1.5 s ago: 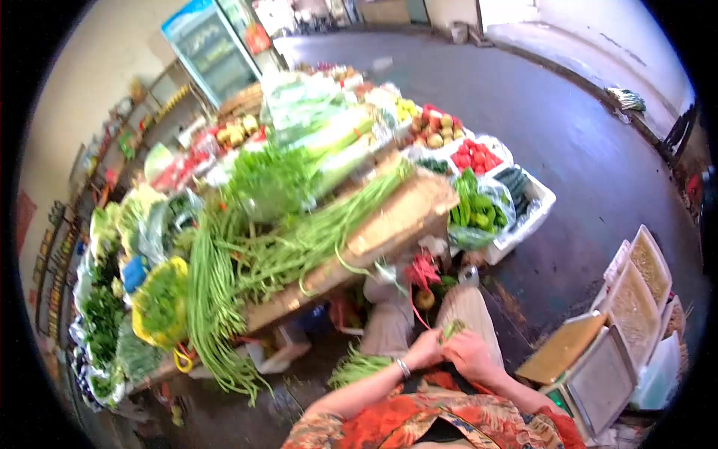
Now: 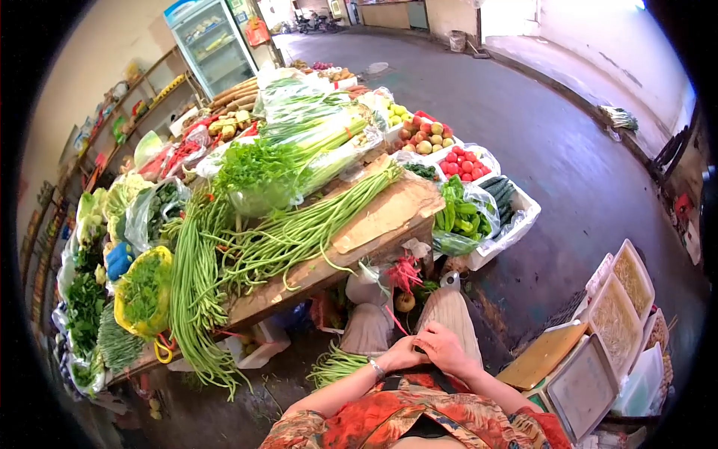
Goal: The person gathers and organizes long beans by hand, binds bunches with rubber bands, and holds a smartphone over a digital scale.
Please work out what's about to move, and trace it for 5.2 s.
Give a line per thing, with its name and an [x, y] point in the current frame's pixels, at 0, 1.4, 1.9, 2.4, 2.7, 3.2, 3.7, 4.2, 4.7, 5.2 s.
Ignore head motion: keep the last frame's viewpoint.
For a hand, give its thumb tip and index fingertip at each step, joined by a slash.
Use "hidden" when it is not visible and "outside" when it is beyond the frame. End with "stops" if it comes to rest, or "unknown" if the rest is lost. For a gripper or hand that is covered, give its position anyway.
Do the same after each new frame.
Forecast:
bunch of long green beans: [359, 364] [366, 363] [369, 363] [374, 361] [369, 361] stops
left hand: [431, 359]/[433, 348] [429, 352]/[431, 351] [425, 348]/[423, 347] [428, 347]/[426, 345] [425, 345]/[428, 347] [428, 346]/[426, 350] [432, 363]/[431, 361] [430, 357]/[435, 357] [422, 345]/[424, 352] [427, 346]/[424, 345]
right hand: [420, 344]/[419, 341] [425, 342]/[425, 343] [427, 337]/[427, 336] [429, 334]/[428, 334] [433, 336]/[433, 339] [432, 340]/[434, 342] [432, 333]/[433, 335] [424, 330]/[429, 337] [427, 326]/[432, 335] [433, 340]/[433, 343]

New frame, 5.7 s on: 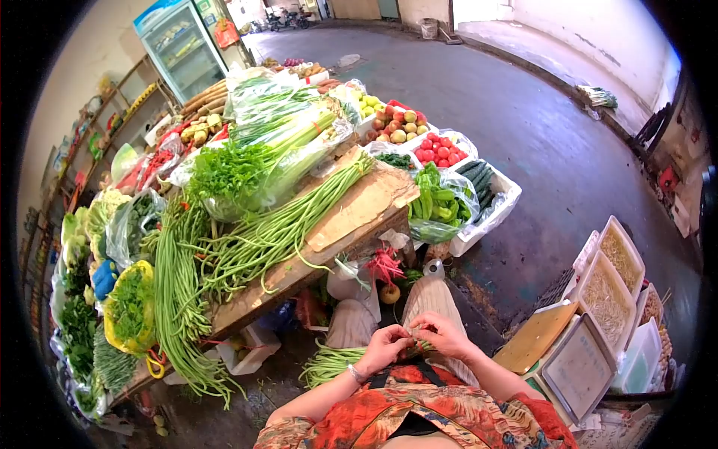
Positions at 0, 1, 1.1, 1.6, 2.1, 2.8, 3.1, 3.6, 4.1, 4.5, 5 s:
bunch of long green beans: [352, 357] [345, 357] [344, 357] [356, 357] [357, 355] [358, 355] [359, 356] [385, 352] stops
left hand: [410, 339]/[410, 339] [410, 343]/[405, 342] [410, 344]/[405, 341] [412, 340]/[415, 330] [412, 339]/[417, 330] [411, 342]/[412, 334] [409, 352]/[413, 343] [394, 340]/[393, 335] [386, 331]/[384, 327] [396, 332]/[396, 333] [393, 328]/[391, 331]
right hand: [416, 332]/[415, 333] [418, 347]/[417, 347] [419, 348]/[417, 345] [420, 336]/[414, 332] stops

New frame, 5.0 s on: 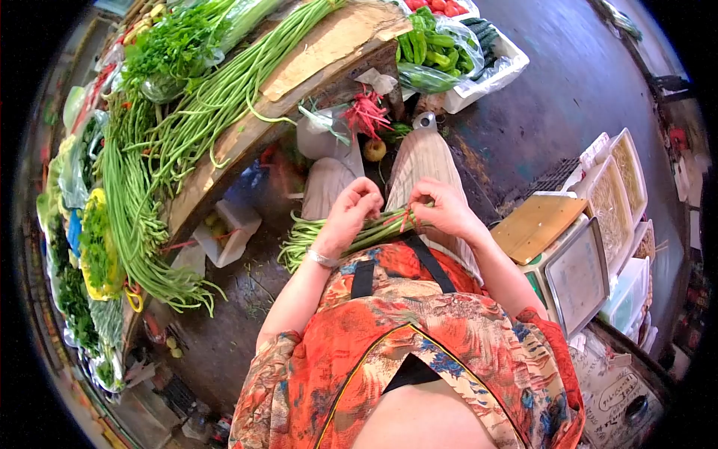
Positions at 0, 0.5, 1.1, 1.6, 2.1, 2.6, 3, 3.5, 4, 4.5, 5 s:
bunch of long green beans: [372, 230] [373, 224] [223, 219] [119, 284] [322, 153] [383, 129] [384, 89] outside [243, 36] [216, 72] [216, 72]
bunch of long green beans: [233, 79] [233, 79] [233, 79] [233, 79] [233, 79] [233, 79] [233, 79] [233, 79] [233, 79] [233, 79] [258, 56]
red band: [405, 218] [405, 217] [196, 190] [51, 312] [365, 42] outside outside hidden outside outside outside
left hand: [379, 195]/[377, 200] [390, 243]/[387, 205] [216, 223]/[208, 190] [83, 329]/[71, 275] [304, 323]/[184, 128] [383, 290]/[356, 184] [339, 241]/[321, 191] [141, 33]/[136, 10] [209, 45]/[215, 35] [204, 67]/[224, 42] [250, 41]/[257, 14]
right hand: [417, 208]/[418, 206] [414, 206]/[412, 203] [440, 192]/[435, 188] [371, 207]/[362, 159] [285, 282]/[268, 220] [323, 172]/[322, 133] [292, 123]/[287, 79] unknown

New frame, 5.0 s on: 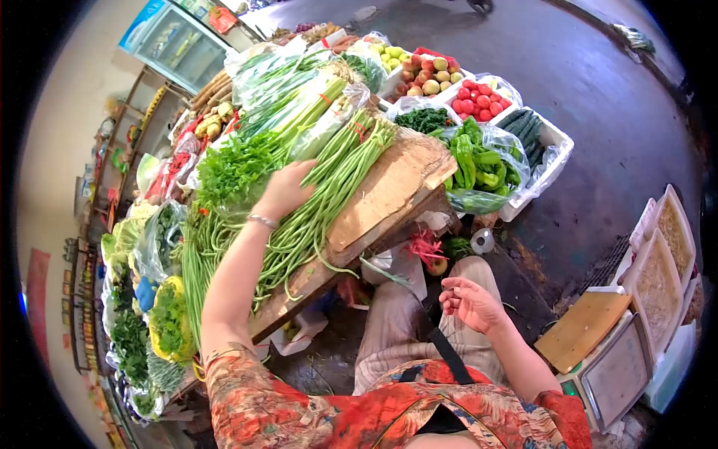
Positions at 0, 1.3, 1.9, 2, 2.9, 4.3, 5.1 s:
bunch of long green beans: [321, 202] [194, 230] [166, 363] [164, 384] [432, 334] [439, 346] [437, 336]
yellow rubber band: hidden hidden hidden hidden [462, 324] [489, 307] [519, 274]
left hand: [312, 191]/[315, 162] [132, 213]/[141, 199] unknown
right hand: [458, 289]/[447, 283] [463, 292]/[453, 283] [464, 293]/[453, 286] [462, 294]/[451, 285] [478, 330]/[470, 319] [499, 299]/[502, 294] [523, 276]/[520, 277]

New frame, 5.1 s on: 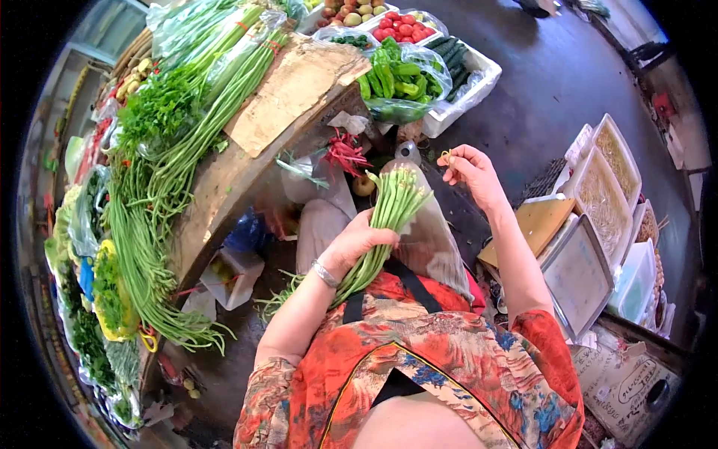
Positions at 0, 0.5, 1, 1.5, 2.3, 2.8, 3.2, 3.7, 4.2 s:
bunch of long green beans: [372, 247] [369, 260] [356, 268] [346, 251] [347, 232] [349, 230] stops
yellow rubber band: [447, 156] [371, 121] [256, 115] hidden hidden hidden hidden hidden hidden
left hand: [398, 241]/[407, 222] [397, 239]/[400, 230] [391, 241]/[392, 229] [372, 225]/[371, 203] [366, 230]/[359, 204] [365, 229]/[358, 204] [373, 230]/[364, 205] [366, 224]/[359, 204] [364, 222]/[357, 205]
right hand: [452, 157]/[448, 159] [378, 123]/[376, 124] [256, 119]/[255, 112] [405, 153]/[402, 158] [380, 198]/[369, 192] [397, 184]/[381, 188] [392, 185]/[381, 188] [400, 178]/[381, 182] [402, 174]/[387, 185]

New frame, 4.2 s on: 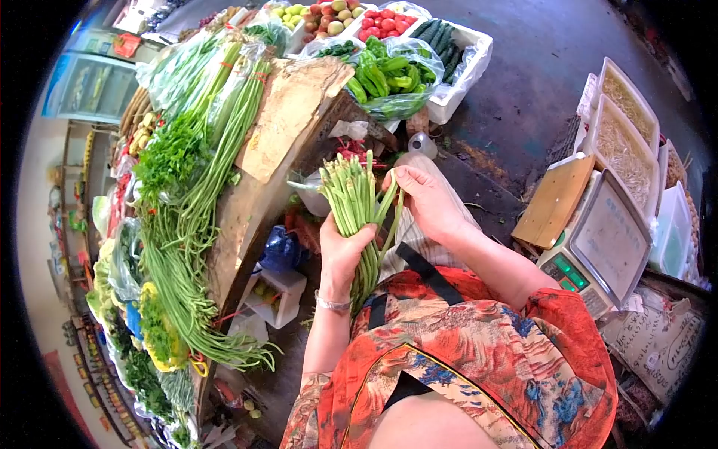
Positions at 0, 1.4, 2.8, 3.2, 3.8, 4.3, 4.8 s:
bunch of long green beans: [359, 230] [361, 227] [346, 232] [340, 231] [308, 256] [309, 251] [324, 246]
left hand: [372, 223]/[364, 209] [378, 227]/[368, 204] [359, 230]/[355, 212] [359, 229]/[347, 207] [328, 257]/[315, 226] [332, 251]/[318, 221] [346, 249]/[335, 222]
right hand: [398, 170]/[386, 183] [381, 183]/[379, 182] [371, 165]/[375, 171] [355, 173]/[365, 176] [316, 176]/[325, 178] [324, 182]/[337, 174] [341, 173]/[351, 170]

